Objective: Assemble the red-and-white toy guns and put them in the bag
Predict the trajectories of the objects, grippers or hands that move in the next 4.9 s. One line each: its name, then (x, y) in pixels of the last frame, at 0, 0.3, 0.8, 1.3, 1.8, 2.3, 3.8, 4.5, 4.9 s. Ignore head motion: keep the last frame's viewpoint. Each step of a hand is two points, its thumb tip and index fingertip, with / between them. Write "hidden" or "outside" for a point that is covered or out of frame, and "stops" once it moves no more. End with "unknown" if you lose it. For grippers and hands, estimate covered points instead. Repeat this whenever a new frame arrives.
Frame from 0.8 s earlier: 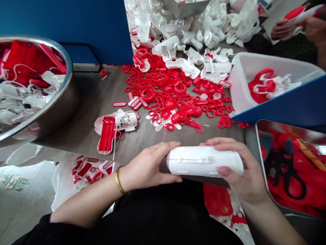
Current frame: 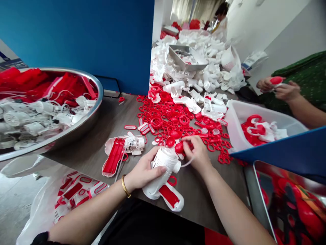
white toy gun with red trim: (162, 174) (156, 174) (158, 176) (152, 185) (175, 193) (175, 197) (171, 189) (168, 184) (161, 184)
large red nozzle ring: hidden hidden (193, 116) (183, 178) (208, 177) (190, 181) (179, 154) (176, 173) (169, 162)
left hand: (167, 168)/(168, 152) (160, 168)/(166, 151) (160, 174)/(166, 154) (152, 183)/(161, 158) (185, 212)/(183, 174) (188, 203)/(186, 158) (169, 154)/(180, 153) (178, 195)/(175, 158) (174, 182)/(168, 148)
right hand: (184, 142)/(181, 140) (188, 117)/(186, 117) (194, 115)/(192, 111) (189, 166)/(180, 160) (197, 187)/(195, 164) (195, 191)/(184, 171) (175, 180)/(188, 157) (190, 177)/(184, 166) (188, 141)/(184, 136)

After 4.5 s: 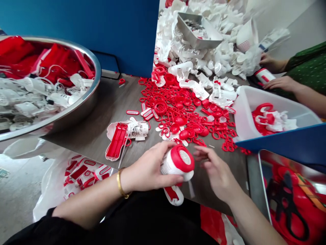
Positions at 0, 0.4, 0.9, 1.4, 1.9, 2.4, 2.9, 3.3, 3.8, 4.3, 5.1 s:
white toy gun with red trim: (174, 170) (167, 169) (165, 156) (162, 152) (165, 152) (162, 156) (169, 167) (168, 158) (175, 167) (172, 172) (167, 160)
large red nozzle ring: (182, 159) (175, 148) (172, 136) (167, 133) (170, 133) (168, 135) (178, 148) (174, 138) (181, 147) (177, 154) (154, 143)
small red ring: hidden hidden hidden hidden hidden hidden hidden (224, 124) (189, 168) (181, 170) hidden
left hand: (185, 181)/(181, 145) (181, 168)/(174, 135) (178, 156)/(170, 125) (173, 153)/(166, 119) (176, 155)/(167, 122) (174, 159)/(168, 125) (182, 172)/(179, 136) (180, 162)/(173, 129) (189, 181)/(180, 129) (184, 179)/(175, 144) (194, 185)/(191, 163)
right hand: (197, 164)/(189, 153) (194, 129)/(190, 124) (192, 108)/(192, 108) (208, 113)/(206, 109) (208, 120)/(206, 115) (205, 136)/(201, 132) (201, 128)/(199, 126) (217, 122)/(219, 120) (192, 165)/(188, 162) (186, 172)/(180, 150) (203, 135)/(211, 131)

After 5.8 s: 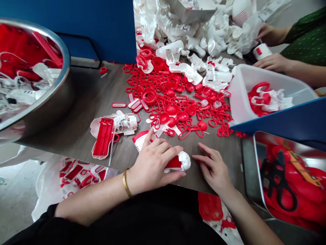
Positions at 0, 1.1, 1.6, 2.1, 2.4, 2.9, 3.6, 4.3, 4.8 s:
white toy gun with red trim: (158, 151) (158, 152) (182, 173) (189, 175) (187, 177) (165, 172) (175, 164) (183, 163) (175, 155)
large red nozzle ring: (140, 136) (142, 137) hidden hidden hidden (139, 176) hidden hidden (151, 154)
small red ring: hidden hidden hidden hidden hidden (151, 186) hidden hidden (158, 168)
small red end cap: hidden (185, 166) (209, 172) (215, 173) (203, 184) (188, 197) (188, 194) (193, 197) (188, 186)
red dome cap: hidden hidden hidden hidden (199, 175) (185, 162) (192, 164) (199, 163) (193, 154)
red oval cover: hidden hidden hidden hidden hidden hidden hidden (182, 151) (175, 143)
left hand: (185, 173)/(181, 151) (187, 172)/(184, 149) (181, 190)/(195, 163) (193, 192)/(196, 163) (200, 196)/(201, 165) (191, 177)/(186, 156) (169, 177)/(171, 143) (176, 175)/(173, 150) (141, 102)/(135, 102)
right hand: (199, 157)/(191, 154) (179, 139)/(162, 139) (209, 153)/(195, 156) unknown

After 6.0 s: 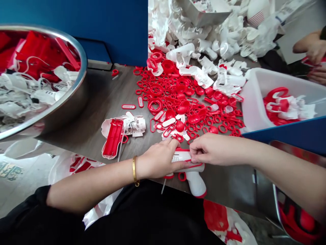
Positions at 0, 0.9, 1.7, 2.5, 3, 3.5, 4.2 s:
white toy gun with red trim: (186, 163) (185, 164) (194, 160) (196, 160) (204, 164) (198, 164) (192, 157)
large red nozzle ring: hidden hidden hidden (161, 171) hidden hidden (158, 162)
small red ring: (169, 177) (167, 177) hidden hidden hidden hidden (206, 177)
small red end cap: (201, 195) (200, 201) (207, 191) (210, 188) (216, 194) (210, 194) (203, 192)
red dome cap: hidden hidden (207, 159) (208, 157) (220, 162) (214, 163) (208, 156)
red oval trim frame: (194, 164) (192, 165) (213, 156) (298, 160) hidden hidden hidden
left hand: (191, 164)/(180, 150) (187, 169)/(181, 149) (199, 166)/(195, 155) (199, 157)/(197, 145) (192, 168)/(198, 153) (192, 174)/(194, 151) (205, 134)/(205, 137)
right hand: (194, 157)/(200, 162) (197, 161)/(202, 155) (214, 160)/(214, 160) (323, 166)/(321, 164) unknown

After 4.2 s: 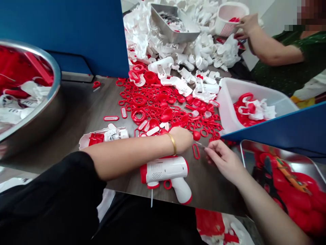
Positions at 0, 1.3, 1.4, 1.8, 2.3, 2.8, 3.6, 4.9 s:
white toy gun with red trim: (167, 170) (167, 170) (167, 170) (172, 171) (176, 172) (177, 173) (177, 173) (174, 168)
small red end cap: (187, 201) (187, 201) (188, 201) (188, 203) (173, 203) (153, 202) (153, 202) hidden
red dome cap: (187, 167) (187, 167) (187, 167) (176, 175) (162, 185) (157, 169) (157, 169) hidden
red oval cover: (167, 157) (167, 157) (167, 157) (170, 158) (185, 155) hidden hidden hidden
red-rimmed oval label plate: hidden (185, 174) (185, 180) (176, 173) hidden hidden hidden hidden
red-rimmed oval label plate: hidden hidden hidden hidden hidden hidden (182, 150) (178, 172)
left hand: (187, 140)/(188, 143) (183, 180)/(180, 183) (188, 203)/(185, 185) (173, 172)/(168, 157) (166, 177)/(169, 168) (152, 130)/(152, 130) (173, 153)/(169, 160) (174, 169)/(175, 156)
right hand: (205, 148)/(207, 151) (191, 178)/(190, 170) (190, 170)/(190, 173) (181, 168)/(185, 171) (187, 180)/(171, 151) (161, 146)/(158, 131) (187, 146)/(187, 148) (181, 173)/(187, 167)

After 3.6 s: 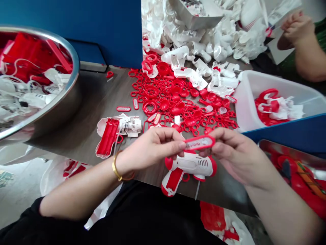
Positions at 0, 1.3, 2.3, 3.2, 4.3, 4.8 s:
white toy gun with red trim: (190, 166) (184, 162) (67, 201) hidden hidden hidden
open toy gun half with motor: (116, 131) (116, 131) (116, 131) (114, 130) (136, 140) (139, 133)
large red nozzle ring: (213, 165) hidden (83, 190) hidden hidden hidden
small red end cap: (166, 192) hidden outside hidden hidden hidden
red-rimmed oval label plate: (198, 144) (188, 166) (49, 204) hidden hidden hidden
left hand: (188, 145)/(183, 152) (185, 163)/(185, 151) (55, 203)/(69, 189) (99, 146)/(101, 145) unknown
right hand: (204, 140)/(202, 142) (191, 167)/(198, 162) (180, 159)/(183, 158) (116, 155)/(116, 156) (136, 153)/(139, 149) (137, 151)/(142, 146)

